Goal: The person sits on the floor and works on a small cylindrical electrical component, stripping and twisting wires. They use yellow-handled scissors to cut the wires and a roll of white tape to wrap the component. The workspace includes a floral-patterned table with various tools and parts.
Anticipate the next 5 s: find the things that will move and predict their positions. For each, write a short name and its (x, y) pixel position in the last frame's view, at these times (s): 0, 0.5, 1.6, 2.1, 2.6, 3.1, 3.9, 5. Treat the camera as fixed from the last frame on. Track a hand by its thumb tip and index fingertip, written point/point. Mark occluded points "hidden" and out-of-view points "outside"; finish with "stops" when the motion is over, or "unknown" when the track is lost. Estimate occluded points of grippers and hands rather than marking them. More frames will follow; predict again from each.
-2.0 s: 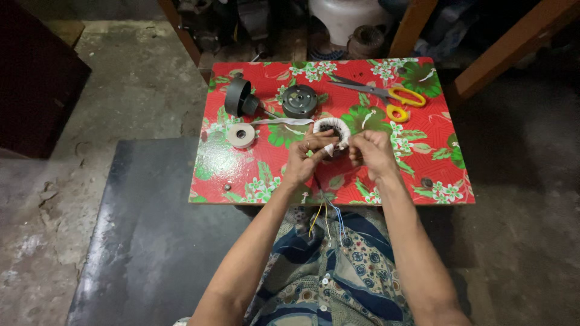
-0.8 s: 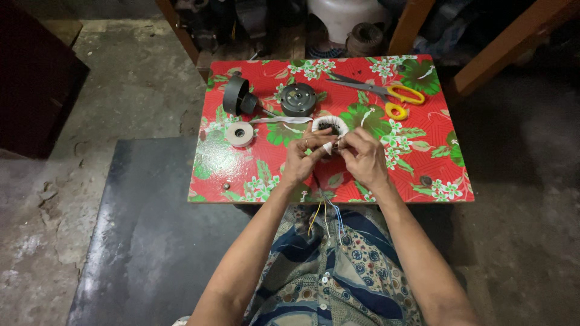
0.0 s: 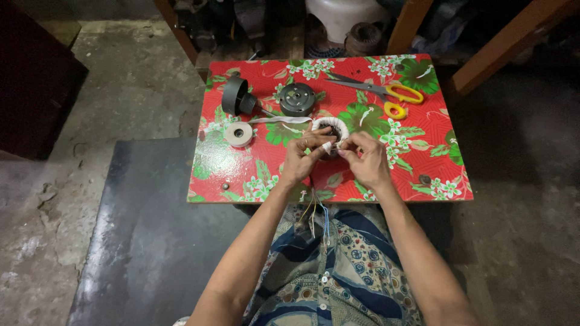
right hand: (341, 151)/(346, 147) (339, 150)/(343, 145) (339, 145)/(343, 142) (340, 148)/(345, 143) (339, 150)/(344, 144) (343, 146)/(344, 143) (340, 155)/(348, 145) (348, 161)/(354, 157)

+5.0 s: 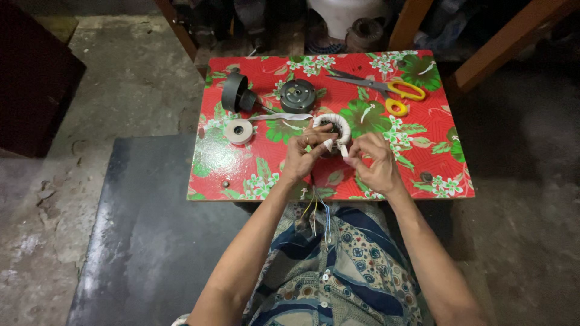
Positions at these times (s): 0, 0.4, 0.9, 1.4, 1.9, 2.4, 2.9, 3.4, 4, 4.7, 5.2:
short white cloth tape strip: (344, 152) (348, 141) (341, 141) (340, 139) (341, 137) (348, 141) hidden hidden (347, 146) (340, 156) (342, 162)
right hand: (348, 160)/(354, 156) (356, 140)/(361, 144) (342, 148)/(348, 145) (341, 150)/(344, 152) (343, 147)/(347, 147) (346, 154)/(353, 151) (336, 165)/(338, 163) (339, 156)/(344, 155) (346, 152)/(349, 153) (339, 170)/(340, 167) (343, 148)/(345, 149)

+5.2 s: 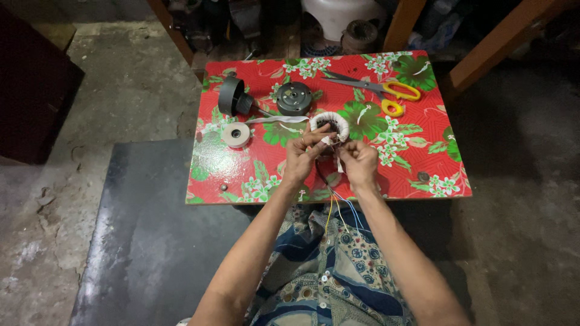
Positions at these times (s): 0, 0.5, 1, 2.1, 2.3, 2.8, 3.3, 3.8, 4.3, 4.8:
short white cloth tape strip: (339, 161) (341, 159) (340, 162) (340, 162) (340, 162) (342, 159) (344, 153) (340, 150) (333, 149) (333, 148)
right hand: (340, 148)/(341, 149) (339, 156)/(340, 153) (347, 149)/(352, 147) (343, 128)/(344, 126) (359, 139)/(357, 141) (337, 159)/(341, 146) (343, 151)/(346, 149) (340, 154)/(344, 153) stops

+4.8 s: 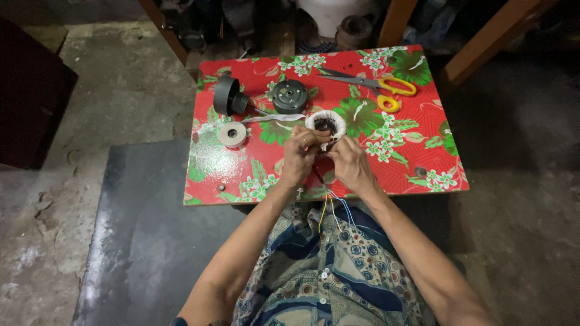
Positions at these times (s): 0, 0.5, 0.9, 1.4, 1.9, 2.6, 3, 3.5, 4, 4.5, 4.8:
short white cloth tape strip: (327, 145) (329, 135) (327, 131) (332, 132) (331, 138) (330, 135) (332, 136) (330, 132) (328, 127) (332, 127) (334, 126)
left hand: (320, 145)/(326, 138) (320, 136)/(329, 128) (322, 126)/(320, 127) (322, 124)/(316, 127) (323, 126)/(320, 125) (320, 133)/(319, 132) (324, 145)/(323, 141) (324, 144)/(324, 141) (323, 127)/(323, 125) (324, 125)/(323, 123) (325, 132)/(324, 132)
right hand: (331, 152)/(337, 151) (342, 153)/(340, 149) (345, 139)/(340, 136) (338, 126)/(337, 121) (340, 140)/(333, 135) (343, 129)/(333, 127) (339, 124)/(330, 124) (334, 122)/(327, 115) (339, 132)/(338, 120) (336, 136)/(336, 130) (335, 126)/(338, 128)

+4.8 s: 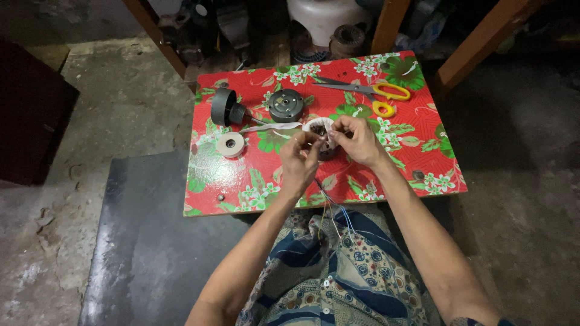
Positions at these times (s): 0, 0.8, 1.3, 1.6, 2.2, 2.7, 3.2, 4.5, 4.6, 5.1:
short white cloth tape strip: (329, 133) (325, 135) (322, 133) (330, 139) (331, 140) (335, 147) (332, 146) (336, 144) (334, 143) (332, 139)
left hand: (320, 140)/(319, 140) (321, 170)/(326, 154) (328, 144)/(329, 129) (330, 138)/(330, 135) (334, 134)/(332, 131) (330, 132)/(335, 125) (324, 137)/(332, 135) (333, 139)/(332, 143) stops
right hand: (330, 133)/(333, 135) (328, 137)/(330, 133) (328, 136)/(328, 132) (336, 146)/(341, 144) (334, 152)/(336, 152) (341, 151)/(341, 143) (339, 151)/(337, 149) (338, 146)/(342, 148) (339, 143)/(343, 146) (341, 140)/(340, 138)

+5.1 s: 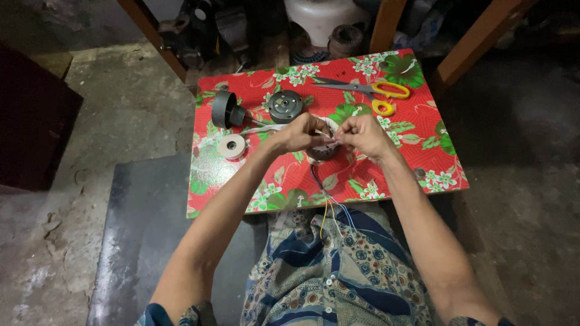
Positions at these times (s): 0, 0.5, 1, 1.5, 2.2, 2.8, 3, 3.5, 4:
short white cloth tape strip: (330, 139) (327, 137) (328, 137) (328, 140) (330, 142) (330, 141) (332, 143) (331, 148) (329, 150)
right hand: (339, 139)/(338, 137) (332, 148)/(337, 143) (333, 146)/(334, 140) (335, 146)/(338, 144) (326, 147)/(333, 149) (330, 147)/(331, 148) (332, 151)/(333, 152) (328, 155)/(334, 156) (329, 159)/(335, 156)

